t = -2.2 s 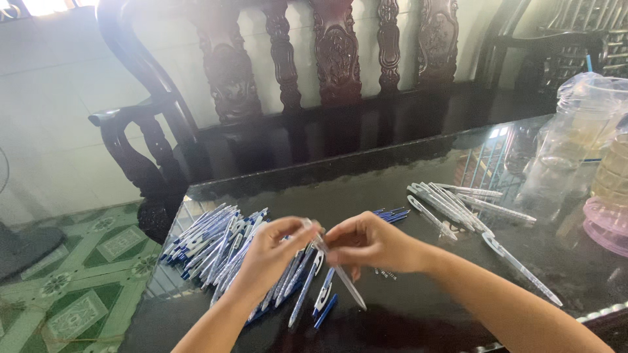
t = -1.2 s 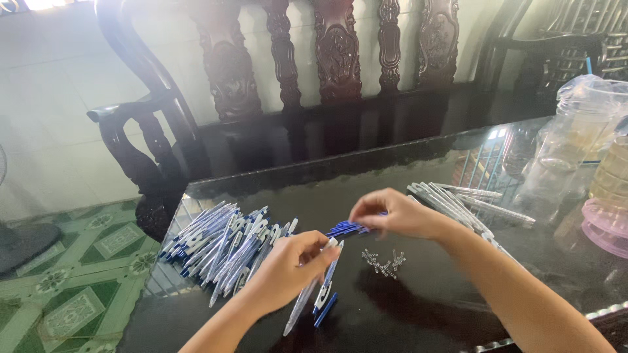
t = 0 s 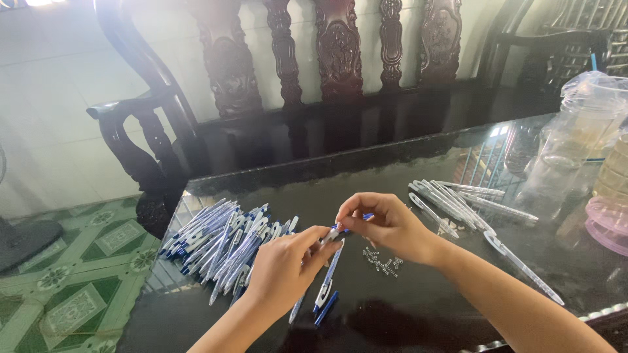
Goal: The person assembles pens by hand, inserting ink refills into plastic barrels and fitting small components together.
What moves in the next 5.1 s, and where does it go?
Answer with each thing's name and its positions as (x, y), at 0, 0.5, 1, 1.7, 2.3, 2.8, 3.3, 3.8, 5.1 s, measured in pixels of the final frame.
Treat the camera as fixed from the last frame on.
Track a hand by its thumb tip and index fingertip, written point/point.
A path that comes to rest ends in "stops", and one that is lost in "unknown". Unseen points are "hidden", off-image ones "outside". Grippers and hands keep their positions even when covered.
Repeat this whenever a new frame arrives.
clear pen barrel with white clip: (313, 275) (312, 274) (312, 277) (313, 278) (314, 280) (315, 280) (315, 279) (296, 271) (293, 263)
blue ink refill: hidden hidden hidden hidden (365, 219) (370, 198) (361, 203) (317, 224) (331, 220)
blue pen plunger: (327, 308) (327, 308) (327, 308) (327, 308) (327, 308) (327, 308) (327, 308) (327, 308) (361, 186)
left hand: (337, 246)/(329, 240) (335, 248)/(327, 237) (340, 248)/(338, 241) (341, 251)/(334, 252) (343, 254)/(334, 253) (345, 257)/(336, 251) (343, 254)/(337, 247) (321, 232)/(329, 227) (323, 238)/(326, 232)
right hand: (343, 219)/(339, 224) (344, 218)/(338, 225) (343, 233)/(330, 229) (371, 228)/(367, 224) (383, 229)/(368, 234) (388, 166)/(376, 167) (380, 175)/(371, 177) (333, 234)/(338, 228) (370, 181)/(363, 180)

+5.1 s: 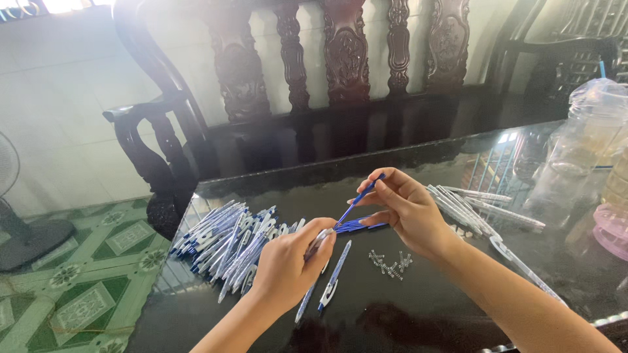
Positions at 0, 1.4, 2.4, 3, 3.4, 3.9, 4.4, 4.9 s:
clear pen barrel with white clip: (301, 263) (287, 249) (296, 251) (282, 247) hidden hidden hidden hidden
clear pen barrel with white clip: (439, 218) (439, 218) (439, 218) (439, 218) (438, 217) (346, 234) (306, 267) (312, 276)
blue pen plunger: (368, 189) (336, 246) hidden hidden hidden hidden hidden hidden
left hand: (331, 239)/(334, 233) (310, 246)/(357, 237) (328, 252)/(334, 219) (315, 237)/(324, 224) (269, 235)/(265, 202) (337, 240)/(325, 244) (325, 227)/(329, 251) (334, 236)/(337, 259)
right hand: (376, 184)/(370, 184) (338, 241)/(365, 255) (344, 235)/(358, 254) (349, 224)/(346, 249) (431, 211)/(435, 211) (361, 252)/(343, 246) (374, 255)/(374, 252) (379, 246)/(370, 252)

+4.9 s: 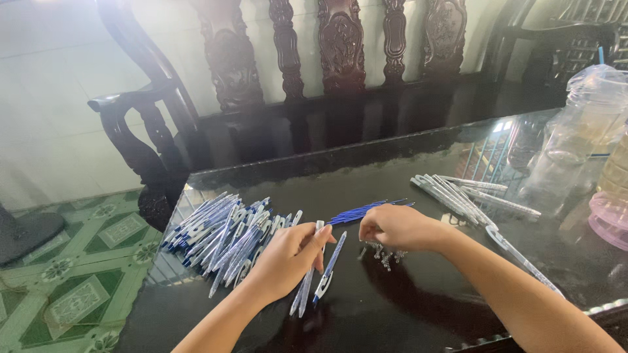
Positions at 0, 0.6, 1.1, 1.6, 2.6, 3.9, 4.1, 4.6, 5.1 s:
clear pen barrel with white clip: (307, 269) (308, 271) (310, 269) (307, 265) (314, 270) (275, 251) (273, 245) (269, 239) (279, 241)
blue ink refill: hidden hidden hidden (367, 210) (363, 188) (309, 194) (313, 199) (306, 196) (328, 207)
blue pen plunger: hidden hidden hidden hidden hidden hidden hidden (290, 301) (373, 158)
small metal spring: (365, 244) (339, 222) (331, 225) hidden hidden hidden hidden hidden hidden
left hand: (330, 228)/(333, 250) (341, 250)/(331, 229) (339, 245)/(331, 221) (330, 236)/(326, 198) (338, 241)/(335, 231) (301, 212)/(313, 213) (303, 216)/(315, 215) (299, 209)/(309, 209) (313, 224)/(316, 221)
right hand: (375, 237)/(366, 243) (342, 217)/(339, 223) (338, 226)/(330, 228) (374, 211)/(372, 212) (360, 200)/(361, 194) (297, 287)/(301, 283) (290, 292)/(294, 285) (309, 296)/(308, 295) (370, 162)/(367, 160)

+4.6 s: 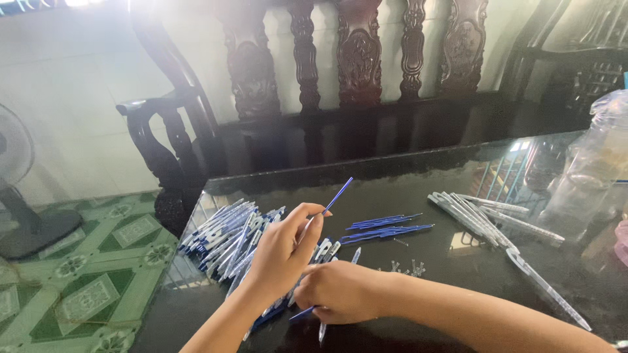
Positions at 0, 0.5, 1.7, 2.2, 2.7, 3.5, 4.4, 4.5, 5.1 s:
clear pen barrel with white clip: (291, 248) (300, 251) (289, 246) (295, 251) (265, 240) hidden hidden hidden hidden
clear pen barrel with white clip: hidden hidden hidden hidden hidden (453, 212) (312, 275) (312, 279) (318, 277)
blue ink refill: (327, 208) (347, 220) hidden hidden hidden hidden hidden hidden hidden
blue pen plunger: (304, 312) (394, 174) (349, 212) hidden hidden hidden hidden hidden hidden
small metal spring: (400, 242) (400, 242) (400, 242) (400, 242) (400, 242) (400, 242) (398, 244) (397, 245) (356, 248)
left hand: (319, 220)/(328, 221) (332, 236)/(335, 233) (327, 230)/(331, 211) (321, 246)/(355, 226) (277, 241)/(288, 199) (307, 240)/(294, 229) (328, 223)/(333, 248) (334, 229)/(337, 256) (355, 262)/(334, 269)
right hand: (324, 308)/(322, 306) (391, 177)/(388, 176) (367, 207)/(357, 201) (344, 231)/(364, 257) (399, 193)/(418, 204) (448, 203)/(449, 205) (400, 245)/(405, 238) (398, 246)/(405, 240) (361, 247)/(357, 251)

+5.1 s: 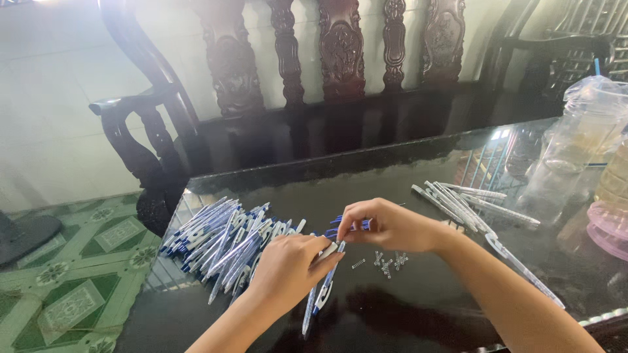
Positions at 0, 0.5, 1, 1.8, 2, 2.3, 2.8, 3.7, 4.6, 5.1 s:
clear pen barrel with white clip: (303, 272) (302, 267) (307, 265) (309, 275) (308, 275) (307, 277) (307, 279) (306, 275) (281, 255) (281, 257)
blue ink refill: hidden hidden hidden hidden hidden (362, 220) (358, 211) (341, 212) (310, 213) (313, 218)
small metal spring: (339, 241) (330, 235) (329, 228) hidden hidden hidden hidden hidden hidden hidden
left hand: (340, 255)/(319, 263) (336, 248)/(313, 258) (336, 243)/(307, 259) (334, 243)/(309, 261) (336, 242)/(319, 260) (337, 244)/(314, 264) (338, 247)/(306, 264) (336, 247)/(331, 224) (307, 224)/(308, 221) (311, 228)/(311, 226)
right hand: (344, 240)/(341, 244) (345, 231)/(332, 234) (331, 232)/(331, 228) (337, 234)/(311, 226) (359, 224)/(351, 219) (355, 224)/(354, 223) (358, 211)/(353, 212) (353, 194)/(345, 194) (304, 283)/(296, 285) (304, 304)/(311, 299)

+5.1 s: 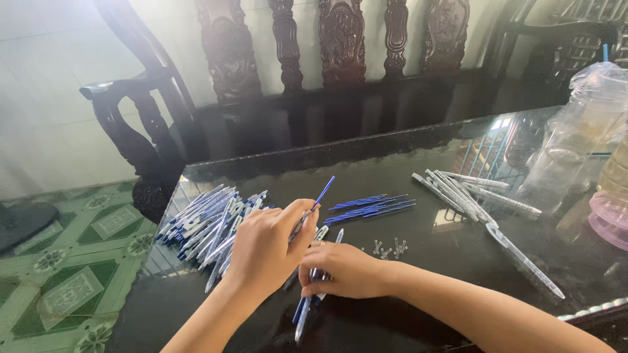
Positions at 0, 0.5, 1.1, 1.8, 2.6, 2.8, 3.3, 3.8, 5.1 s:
clear pen barrel with white clip: (280, 247) (283, 247) (283, 246) (286, 246) (266, 229) (278, 234) (272, 238) (238, 227) hidden
clear pen barrel with white clip: hidden hidden hidden hidden hidden (438, 192) (438, 192) (436, 193) (296, 260)
blue pen plunger: (299, 309) (300, 322) (325, 255) (356, 176) (328, 201) (329, 222) hidden hidden hidden
left hand: (310, 217)/(311, 215) (315, 218)/(313, 217) (313, 220)/(311, 216) (319, 220)/(314, 225) (315, 217)/(310, 195) (325, 232)/(316, 193) (309, 227)/(353, 225) (247, 229)/(255, 189) (330, 227)/(325, 254)
right hand: (302, 293)/(310, 289) (304, 337)/(293, 320) (303, 303)/(299, 300) (359, 175)/(352, 174) (345, 198)/(334, 190) (333, 218)/(331, 218) (321, 220)/(346, 240) (418, 186)/(423, 178) (359, 254)/(359, 254)

